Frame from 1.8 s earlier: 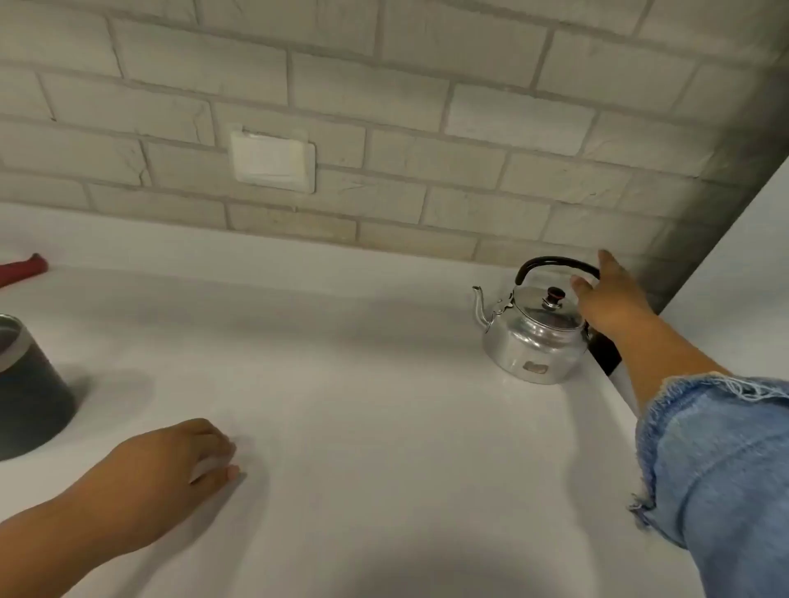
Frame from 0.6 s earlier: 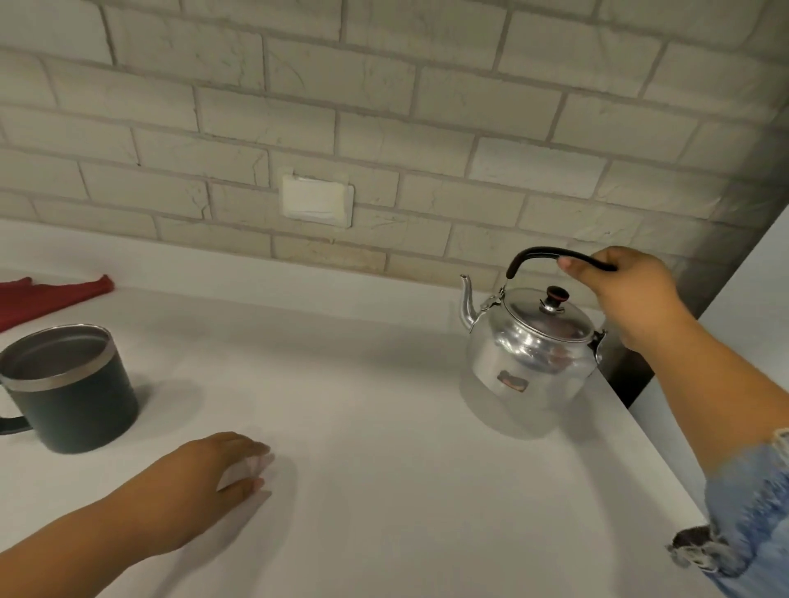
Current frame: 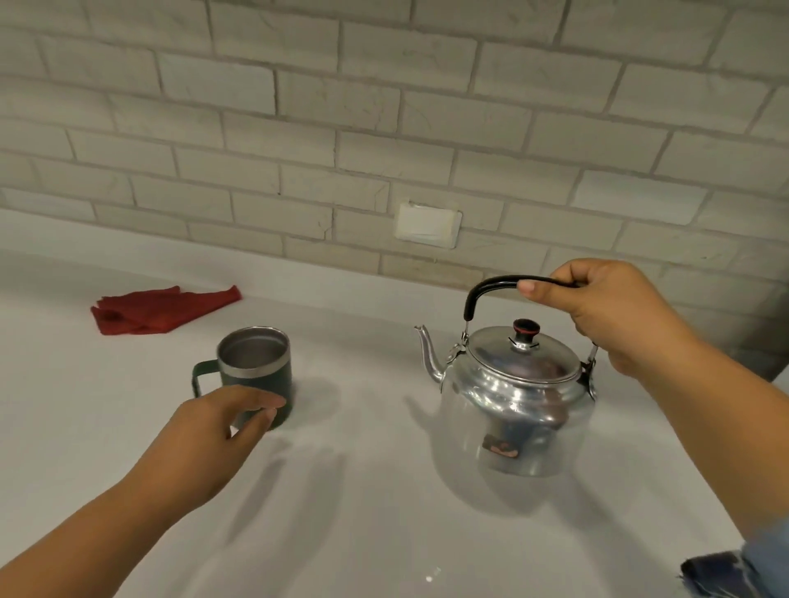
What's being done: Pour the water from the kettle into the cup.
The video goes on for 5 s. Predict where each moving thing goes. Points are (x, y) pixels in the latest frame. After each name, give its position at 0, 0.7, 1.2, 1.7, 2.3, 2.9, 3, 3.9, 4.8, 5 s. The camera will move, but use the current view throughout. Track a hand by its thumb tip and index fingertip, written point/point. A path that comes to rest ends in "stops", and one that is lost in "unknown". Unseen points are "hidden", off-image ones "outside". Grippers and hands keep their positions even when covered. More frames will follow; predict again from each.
silver kettle with black handle: (515, 403) (334, 409) (314, 399) (318, 402) (325, 406) (327, 407) (328, 407) (333, 407) stops
left hand: (272, 414)/(289, 403) (199, 375)/(207, 359) stops
right hand: (517, 281)/(543, 300) (316, 285)/(330, 280) (283, 272)/(294, 264) (280, 277)/(289, 267) (280, 281)/(292, 274) (278, 278)/(291, 271) stops

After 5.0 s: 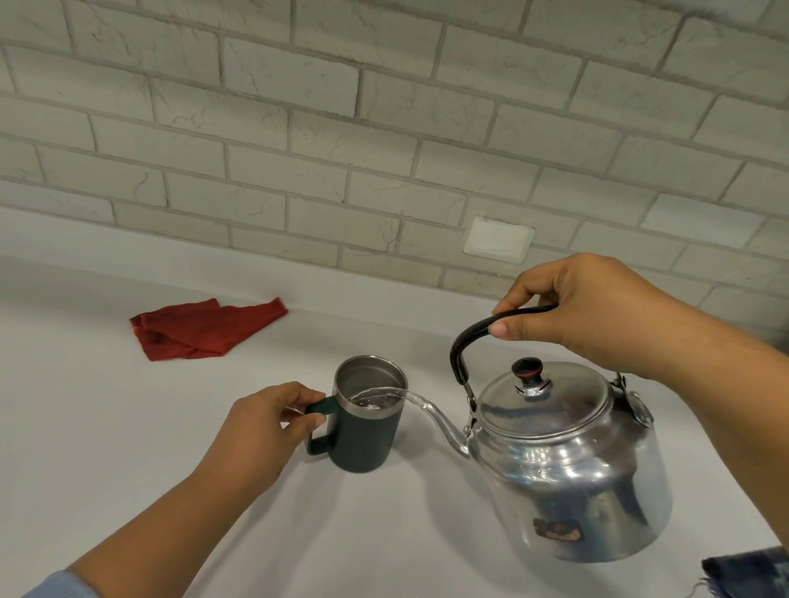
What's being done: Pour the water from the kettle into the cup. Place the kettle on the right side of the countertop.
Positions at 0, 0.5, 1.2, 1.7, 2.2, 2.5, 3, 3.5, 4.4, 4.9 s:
silver kettle with black handle: (563, 467) (564, 466) (567, 464) (560, 466) (544, 464) (520, 478) (559, 545) (659, 540) (777, 450) (729, 410)
left hand: (321, 417)/(326, 403) (321, 417)/(326, 403) (320, 416)/(325, 402) (319, 418)/(326, 403) (321, 416)/(326, 402) (320, 414)/(325, 400) (526, 369)/(535, 351) (675, 390)/(672, 418) (705, 398)/(712, 398) (634, 406)/(643, 409)
right hand: (483, 326)/(492, 319) (483, 326)/(489, 318) (480, 324)/(489, 316) (480, 325)/(486, 315) (483, 326)/(493, 320) (533, 352)/(529, 345) (578, 399)/(583, 398) (785, 424)/(744, 422) outside outside

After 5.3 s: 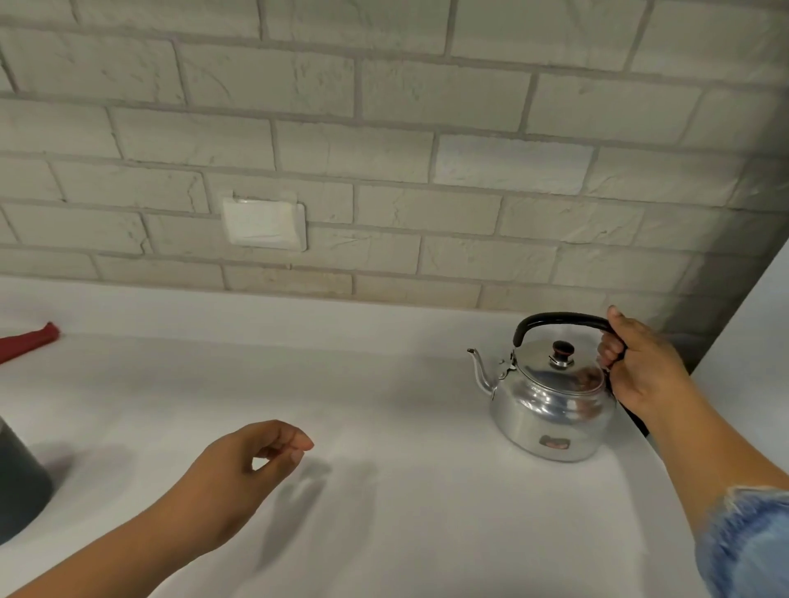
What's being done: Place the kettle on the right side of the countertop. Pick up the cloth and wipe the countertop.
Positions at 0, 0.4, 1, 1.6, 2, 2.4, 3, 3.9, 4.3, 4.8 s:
silver kettle with black handle: (554, 402) (556, 398) (550, 388) stops
red cloth: (25, 343) (25, 343) (25, 343) (25, 343) (25, 343) (25, 343) (25, 343) (42, 363) (40, 392) outside
left hand: (297, 449)/(312, 451) (298, 452)/(310, 453) (299, 468)/(308, 462) (301, 463)/(310, 458) (297, 463)/(307, 458) (226, 506)/(243, 506) outside outside outside outside
right hand: (609, 307)/(617, 332) (628, 307)/(608, 333) (526, 397)/(595, 358) (523, 390)/(582, 352) (546, 398)/(590, 379) (483, 421)/(471, 421) (61, 478)/(9, 500) outside outside outside

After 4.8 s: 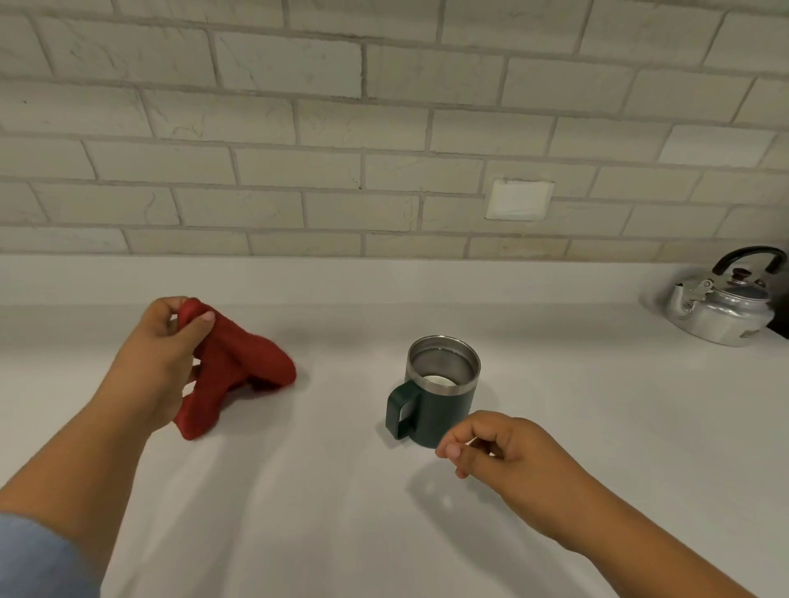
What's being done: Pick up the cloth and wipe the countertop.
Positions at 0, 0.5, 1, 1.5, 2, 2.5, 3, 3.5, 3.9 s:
red cloth: (228, 364) (339, 397) (472, 417) (510, 406) (706, 382) outside (600, 423) (714, 356) (578, 379)
left hand: (211, 312)/(204, 308) (328, 315)/(310, 266) (486, 403)/(473, 364) (666, 418)/(658, 407) (739, 411)/(735, 409) (698, 425)/(699, 427) (625, 432)/(627, 427) (546, 460)/(535, 436) (537, 457)/(539, 429)
right hand: (444, 445)/(438, 459) (401, 444)/(385, 447) (554, 429)/(529, 393) (729, 463)/(733, 382) outside outside (739, 414)/(719, 385) (766, 365)/(770, 350) (673, 360)/(650, 342)

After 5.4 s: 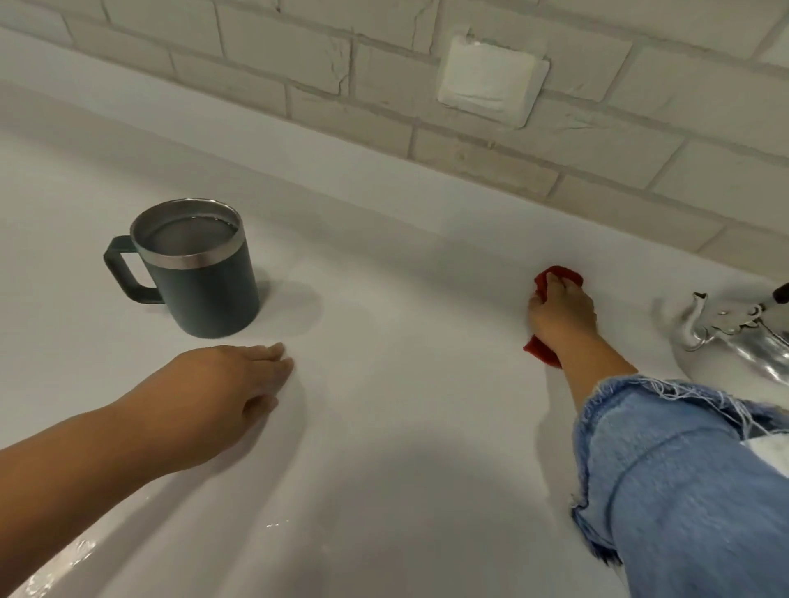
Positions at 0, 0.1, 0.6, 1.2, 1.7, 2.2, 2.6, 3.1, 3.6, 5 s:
red cloth: (551, 302) (492, 284) (374, 352) (366, 308) (479, 279) (319, 305) (303, 438) (450, 352) (463, 482) (234, 506)
left hand: (282, 389)/(311, 349) (283, 385)/(313, 347) (269, 377)/(307, 341) (249, 376)/(277, 354) (107, 375)/(111, 372) (91, 386)/(121, 357) (89, 375)/(123, 337) (89, 383)/(120, 339) (80, 388)/(115, 341) (13, 398)/(58, 362)
right hand: (536, 295)/(553, 276) (482, 280)/(491, 256) (375, 350)/(330, 335) (372, 317)/(352, 282) (481, 270)/(469, 247) (326, 315)/(297, 294) (304, 419)/(247, 406) (435, 388)/(437, 346) (470, 453)/(448, 412) (206, 511)/(261, 444)

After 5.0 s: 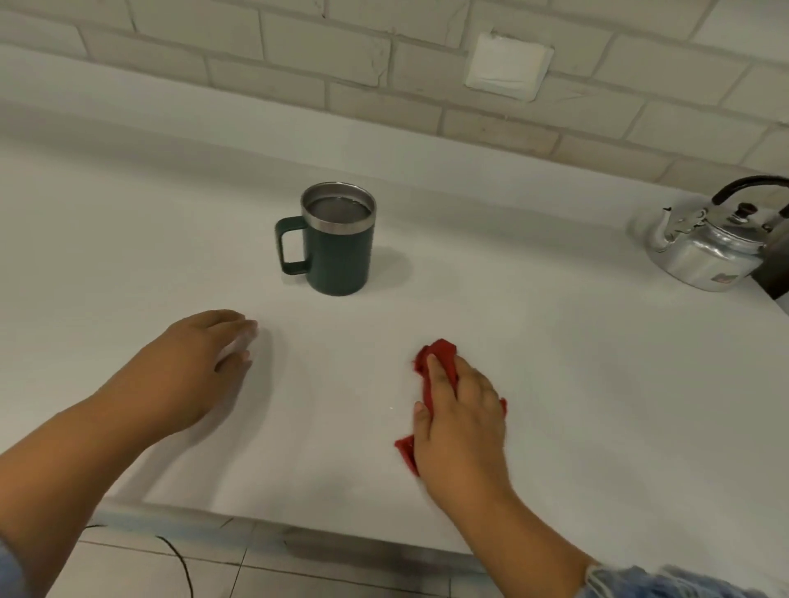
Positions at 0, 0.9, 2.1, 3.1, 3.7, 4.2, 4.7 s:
red cloth: (435, 388) (314, 362) (273, 305) (89, 357) (56, 387) (57, 338) (23, 319)
left hand: (246, 352)/(255, 325) (173, 361)/(185, 317) outside/(16, 315) (8, 322)/(5, 292) outside/(24, 289) (105, 355)/(140, 311) (65, 327)/(88, 285)
right hand: (419, 395)/(437, 348) (318, 357)/(296, 323) (268, 327)/(272, 289) (126, 338)/(100, 286) (137, 365)/(107, 331) (199, 383)/(202, 353) (182, 380)/(199, 351)

